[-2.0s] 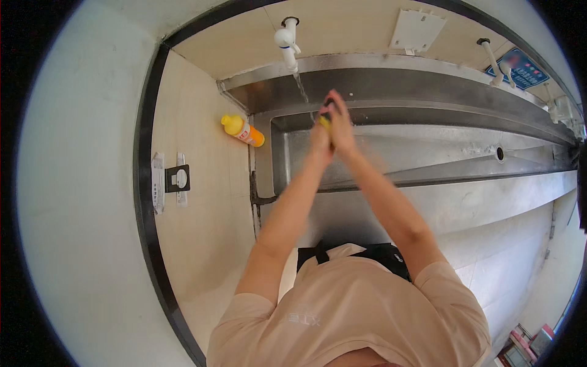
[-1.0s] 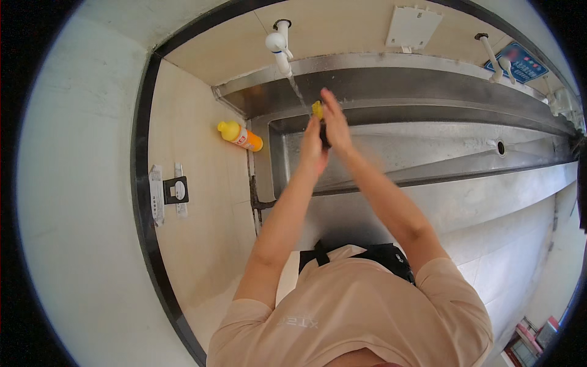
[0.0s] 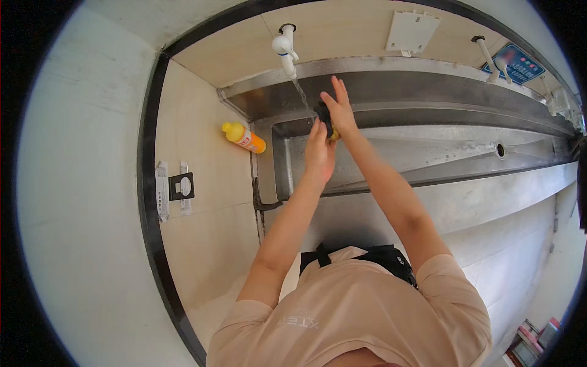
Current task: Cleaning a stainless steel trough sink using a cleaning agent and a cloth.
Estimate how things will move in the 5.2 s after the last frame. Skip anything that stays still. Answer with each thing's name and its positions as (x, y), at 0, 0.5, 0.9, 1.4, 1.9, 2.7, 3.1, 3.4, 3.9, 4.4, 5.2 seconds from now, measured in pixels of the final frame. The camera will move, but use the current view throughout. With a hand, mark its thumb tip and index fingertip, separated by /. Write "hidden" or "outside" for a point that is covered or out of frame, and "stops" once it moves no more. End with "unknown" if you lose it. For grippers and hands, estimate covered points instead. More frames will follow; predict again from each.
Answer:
yellow and dark gray cloth: (326, 119) (312, 134) (307, 132) (298, 121) (305, 116) (315, 109) (306, 94) (299, 94) (306, 97) stops
left hand: (319, 124)/(324, 114) (305, 121)/(311, 112) (304, 116)/(309, 106) (294, 108)/(301, 100) (293, 113)/(308, 105) (298, 95)/(307, 105) (290, 81)/(291, 85) (277, 89)/(286, 90) (286, 90)/(298, 87) (293, 112)/(285, 96) (283, 97)/(294, 98)
right hand: (323, 100)/(326, 83) (307, 121)/(310, 100) (308, 125)/(308, 105) (301, 132)/(300, 110) (313, 111)/(313, 91) (332, 86)/(323, 92) (316, 66)/(305, 65) (307, 71)/(298, 71) (312, 87)/(321, 69) (317, 82)/(317, 76) (285, 111)/(295, 115)

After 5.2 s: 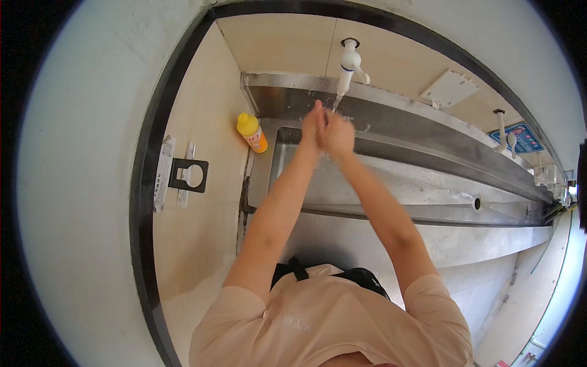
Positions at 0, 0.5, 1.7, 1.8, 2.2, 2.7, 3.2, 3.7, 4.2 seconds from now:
yellow and dark gray cloth: (337, 115) (336, 118) hidden hidden hidden (333, 122) (335, 120) (339, 109) (340, 137)
left hand: (314, 103)/(324, 107) (312, 91)/(326, 93) (305, 98)/(316, 106) (302, 105)/(315, 113) (321, 98)/(330, 110) (322, 93)/(331, 109) (319, 106)/(313, 98) (325, 76)/(332, 78) (342, 99)/(347, 111)
right hand: (317, 119)/(323, 125) (343, 105)/(343, 98) (310, 112)/(317, 119) (305, 117)/(311, 122) (322, 112)/(326, 118) (334, 93)/(342, 102) (355, 116)/(351, 111) (359, 95)/(353, 95) (338, 103)/(341, 108)

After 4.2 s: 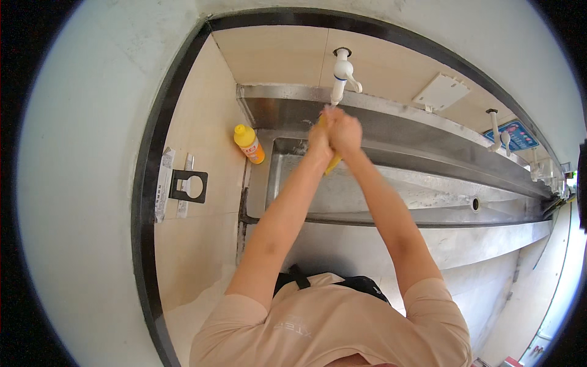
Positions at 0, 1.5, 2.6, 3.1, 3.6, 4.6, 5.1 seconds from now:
yellow and dark gray cloth: (329, 147) (329, 145) (302, 122) (336, 144) (299, 121) (315, 136) (316, 128)
left hand: (330, 110)/(335, 121) (319, 133)/(319, 130) (296, 106)/(299, 121) (323, 111)/(333, 116) (313, 113)/(316, 123) (304, 114)/(328, 126) (305, 109)/(319, 114)
right hand: (326, 114)/(329, 118) (317, 127)/(330, 127) (293, 129)/(296, 130) (335, 108)/(335, 118) (309, 121)/(312, 128) (315, 137)/(318, 123) (314, 119)/(318, 126)

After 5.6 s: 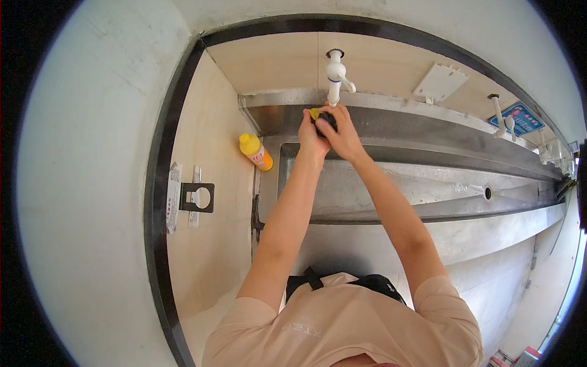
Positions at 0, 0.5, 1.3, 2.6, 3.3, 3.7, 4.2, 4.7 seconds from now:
yellow and dark gray cloth: (324, 122) (316, 135) (316, 118) (347, 133) (306, 147) (326, 159) (331, 127) (340, 128)
left hand: (306, 111)/(321, 108) (300, 106)/(321, 115) (317, 111)/(322, 121) (347, 114)/(345, 114) (398, 196)/(406, 187) (362, 134)/(356, 138) (313, 119)/(320, 127) (323, 116)/(334, 115)
right hand: (326, 121)/(328, 109) (313, 157)/(310, 148) (314, 128)/(318, 129) (285, 176)/(281, 168) (295, 117)/(299, 130) (331, 140)/(336, 139) (332, 111)/(334, 104) (344, 107)/(342, 110)

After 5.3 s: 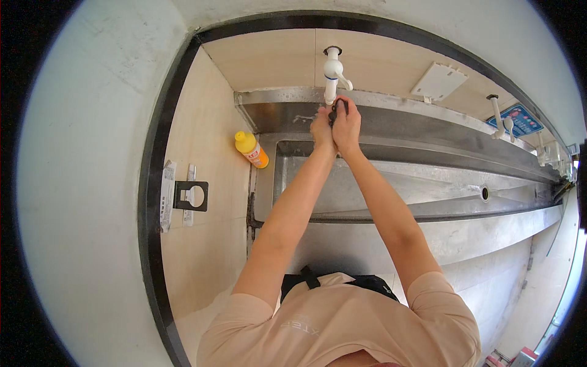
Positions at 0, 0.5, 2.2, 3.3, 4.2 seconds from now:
yellow and dark gray cloth: (335, 113) (337, 117) (316, 127) (334, 118) (319, 123)
left hand: (321, 108)/(331, 109) (313, 107)/(321, 104) (333, 135)/(338, 115) (335, 129)/(338, 117) (312, 105)/(319, 109)
right hand: (339, 104)/(334, 101) (315, 153)/(307, 144) (324, 139)/(320, 131) (343, 98)/(335, 108) (321, 133)/(318, 122)

